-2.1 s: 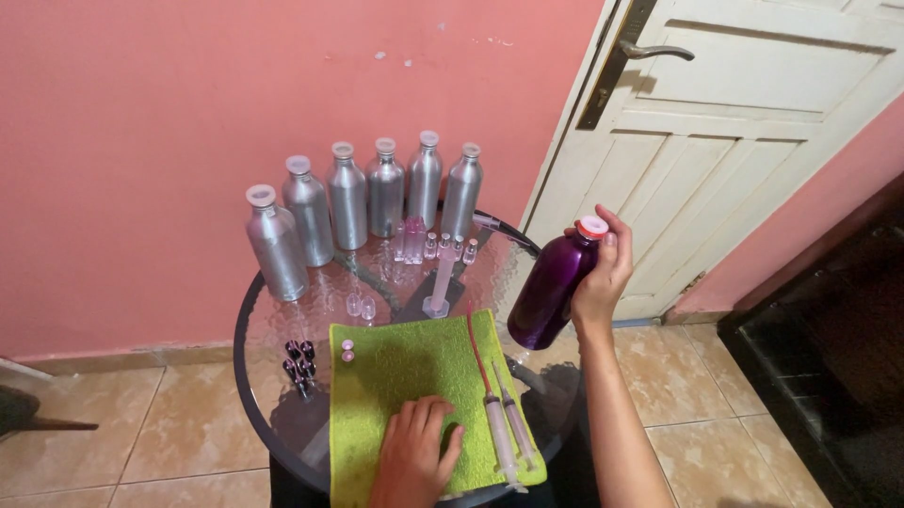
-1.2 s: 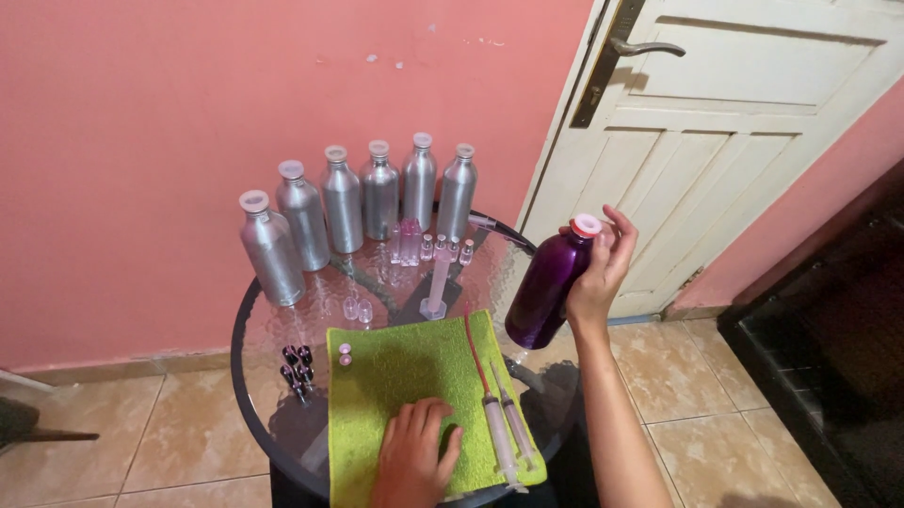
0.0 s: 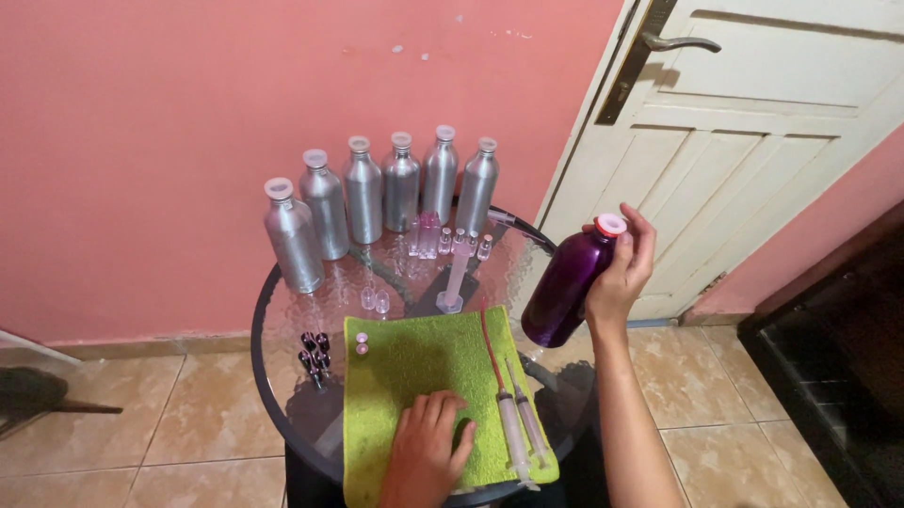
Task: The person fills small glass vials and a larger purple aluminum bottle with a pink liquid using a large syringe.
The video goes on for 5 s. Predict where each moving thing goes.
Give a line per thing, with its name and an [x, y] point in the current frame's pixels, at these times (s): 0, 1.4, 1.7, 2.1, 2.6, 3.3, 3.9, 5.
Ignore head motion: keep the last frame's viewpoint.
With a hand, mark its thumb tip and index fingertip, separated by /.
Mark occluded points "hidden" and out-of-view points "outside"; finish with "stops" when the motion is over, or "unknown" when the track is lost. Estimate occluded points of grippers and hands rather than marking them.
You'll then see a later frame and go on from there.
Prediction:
purple aluminum bottle: [568, 285] [565, 288] [566, 287] [565, 288] [570, 284] [535, 219] [532, 200] [532, 200]
left hand: [474, 426]/[465, 409] [471, 426]/[464, 412] [471, 426]/[464, 414] [471, 426]/[465, 415] [471, 426]/[463, 413] [476, 436]/[468, 418] [467, 395]/[453, 377] [357, 291]/[374, 281]
right hand: [629, 232]/[623, 210] [620, 233]/[611, 221] [624, 236]/[623, 209] [617, 229]/[616, 226] [551, 290]/[624, 254] [514, 236]/[565, 199] [518, 229]/[559, 190] [453, 287]/[460, 263]

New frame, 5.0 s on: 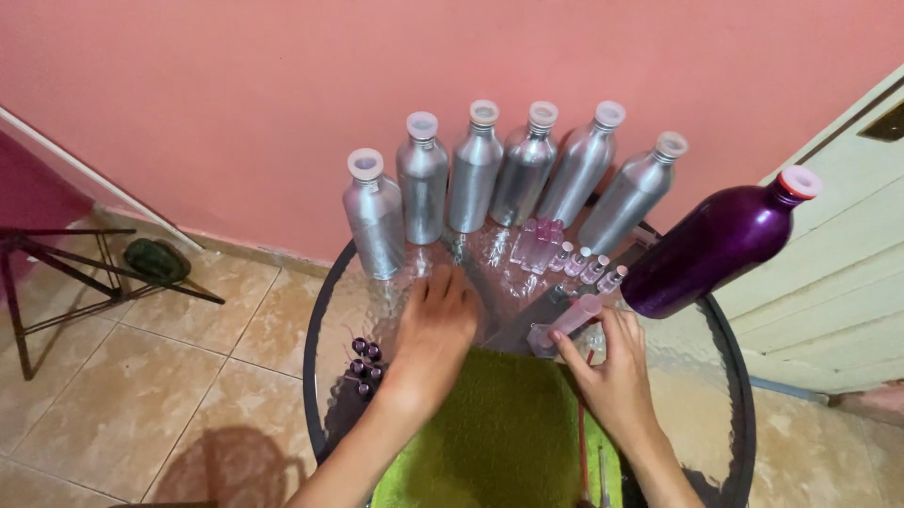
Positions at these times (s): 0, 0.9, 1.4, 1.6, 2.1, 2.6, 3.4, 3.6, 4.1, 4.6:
plastic graduated cylinder: [568, 323] [651, 318] [631, 326] [625, 325] [631, 321] [644, 321] [649, 323] stops
small clear glass vial: hidden [520, 375] [562, 345] [563, 348] [564, 355] [565, 359] stops
left hand: [430, 308]/[454, 303] [518, 392]/[524, 369] [576, 357]/[584, 322] [572, 356]/[571, 314] [573, 356]/[569, 327] [575, 358]/[568, 330] [575, 360]/[567, 334] stops
right hand: [554, 338]/[574, 304] [640, 327]/[648, 300] [633, 336]/[634, 300] [627, 334]/[626, 299] [634, 330]/[631, 297] [647, 328]/[637, 297] [652, 328]/[643, 300] stops

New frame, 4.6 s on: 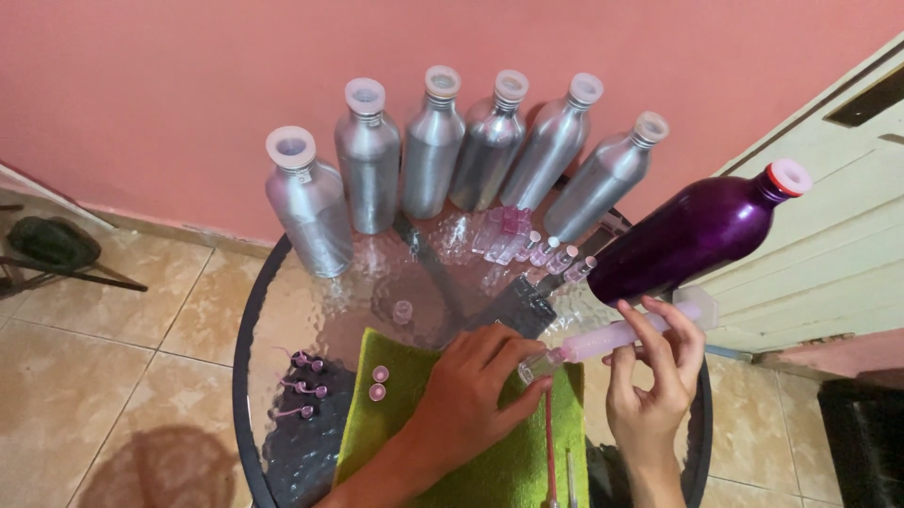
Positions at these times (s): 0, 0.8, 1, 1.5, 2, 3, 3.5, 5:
plastic graduated cylinder: [629, 332] [632, 333] [632, 333] [632, 333] [635, 333] [635, 336] [565, 306] [519, 301]
small clear glass vial: [537, 367] [536, 368] [537, 368] [538, 369] [537, 368] [536, 367] [487, 416] [475, 407]
left hand: [547, 379]/[541, 354] [548, 382]/[539, 354] [548, 382]/[540, 354] [548, 382]/[541, 355] [548, 383]/[541, 354] [545, 382]/[538, 356] [487, 430]/[485, 405] [331, 235]/[275, 148]
right hand: [633, 337]/[623, 309] [637, 340]/[622, 310] [636, 339]/[623, 311] [636, 340]/[624, 311] [637, 341]/[627, 313] [638, 342]/[629, 314] [544, 327]/[561, 299] unknown

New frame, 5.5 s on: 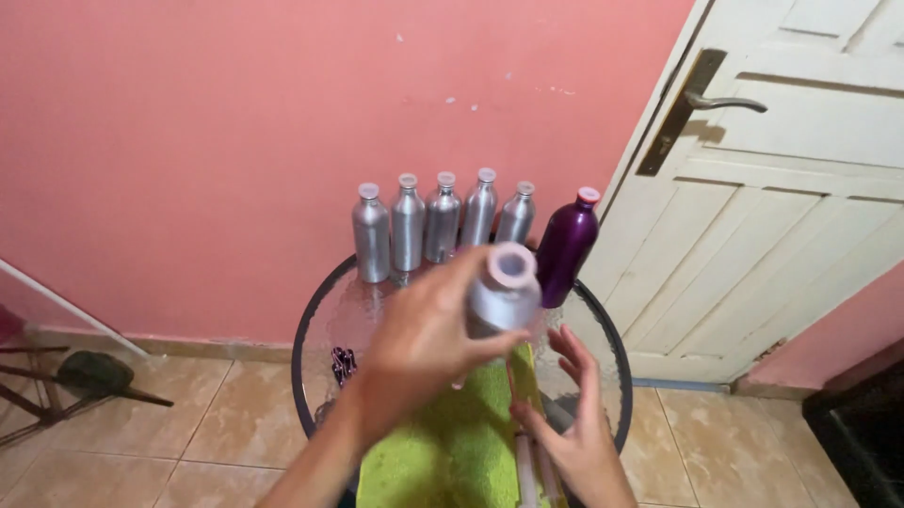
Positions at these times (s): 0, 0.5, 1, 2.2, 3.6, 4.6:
silver aluminum bottle: [501, 301] [623, 363] [600, 361] stops
left hand: [525, 337]/[508, 264] [520, 425]/[513, 384] [441, 414]/[442, 409] [455, 426]/[451, 417] [455, 428]/[451, 417] [454, 429]/[443, 402]
right hand: [521, 403]/[567, 334] [588, 384]/[630, 361] [572, 378]/[611, 361] [625, 315]/[632, 306] [635, 321]/[640, 304] [616, 313]/[648, 321]

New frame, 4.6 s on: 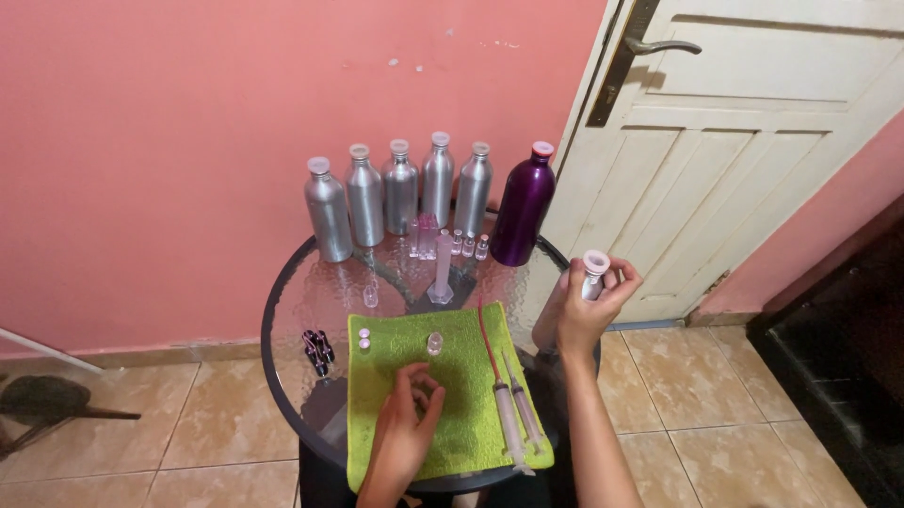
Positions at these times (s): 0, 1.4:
right hand: [581, 261]/[611, 265] [572, 255]/[564, 239]

